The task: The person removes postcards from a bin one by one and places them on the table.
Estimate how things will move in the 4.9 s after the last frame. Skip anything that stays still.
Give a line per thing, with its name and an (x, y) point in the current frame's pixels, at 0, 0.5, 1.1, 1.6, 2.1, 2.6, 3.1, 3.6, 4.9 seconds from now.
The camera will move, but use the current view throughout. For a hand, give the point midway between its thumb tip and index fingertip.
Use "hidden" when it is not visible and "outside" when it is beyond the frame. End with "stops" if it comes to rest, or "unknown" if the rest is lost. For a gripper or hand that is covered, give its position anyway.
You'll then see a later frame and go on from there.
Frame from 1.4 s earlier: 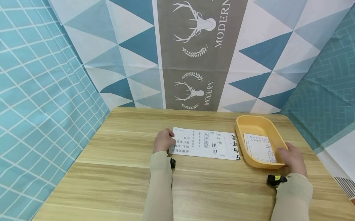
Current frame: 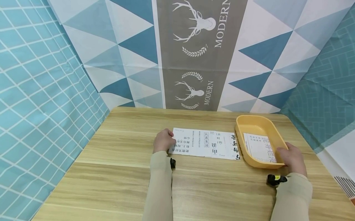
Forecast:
white postcard with pale outlined characters: (260, 148) (260, 148) (260, 148) (260, 148) (260, 148) (260, 148) (260, 148) (267, 142) (266, 139)
left hand: (170, 140) (170, 139) (170, 139) (169, 132) (205, 129) (273, 151) (266, 157) (261, 156) (267, 151)

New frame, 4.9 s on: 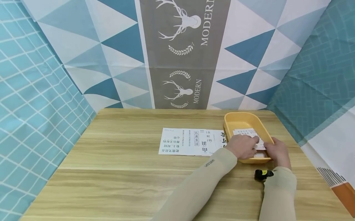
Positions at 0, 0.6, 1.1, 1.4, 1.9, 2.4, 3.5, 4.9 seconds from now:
white postcard with pale outlined characters: (250, 136) (254, 138) (253, 134) (253, 133) (255, 133) (254, 133) (250, 135) (157, 132)
left hand: (255, 147) (250, 134) (250, 131) (249, 129) (248, 129) (245, 133) (246, 134) (149, 132)

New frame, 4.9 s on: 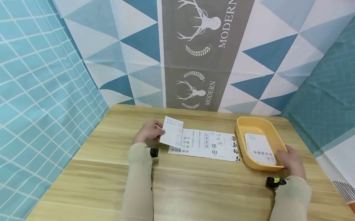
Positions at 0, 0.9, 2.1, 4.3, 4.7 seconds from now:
white postcard with pale outlined characters: (172, 132) (175, 139) (176, 141) stops
left hand: (161, 131) (162, 139) (162, 144) (202, 134) (271, 158)

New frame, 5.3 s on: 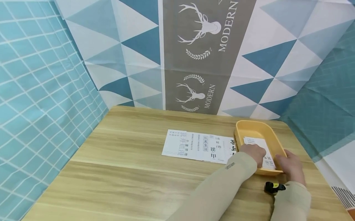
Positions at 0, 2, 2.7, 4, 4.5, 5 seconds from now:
white postcard with a gray text line and small print: (262, 149) (267, 139) (170, 132) (170, 140) stops
left hand: (259, 165) (251, 142) (160, 129) (158, 140) stops

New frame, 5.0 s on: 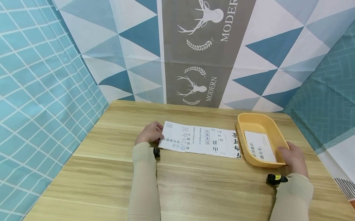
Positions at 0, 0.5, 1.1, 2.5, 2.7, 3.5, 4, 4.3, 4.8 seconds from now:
white postcard with two lines of black text: (260, 147) (260, 147) (260, 147) (260, 147) (260, 147) (264, 141) (267, 145) stops
left hand: (160, 134) (158, 134) (159, 134) (256, 148) (276, 163) (260, 154) (261, 149) (260, 151) (257, 155)

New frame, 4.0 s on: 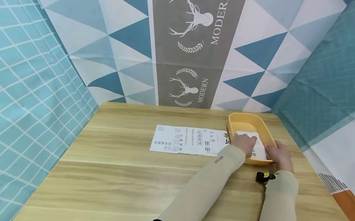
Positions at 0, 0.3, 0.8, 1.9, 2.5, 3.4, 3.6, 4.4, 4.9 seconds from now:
left hand: (251, 148) (250, 150) (247, 154) (251, 150) (250, 147) (247, 135) (247, 135) (237, 128) (230, 135)

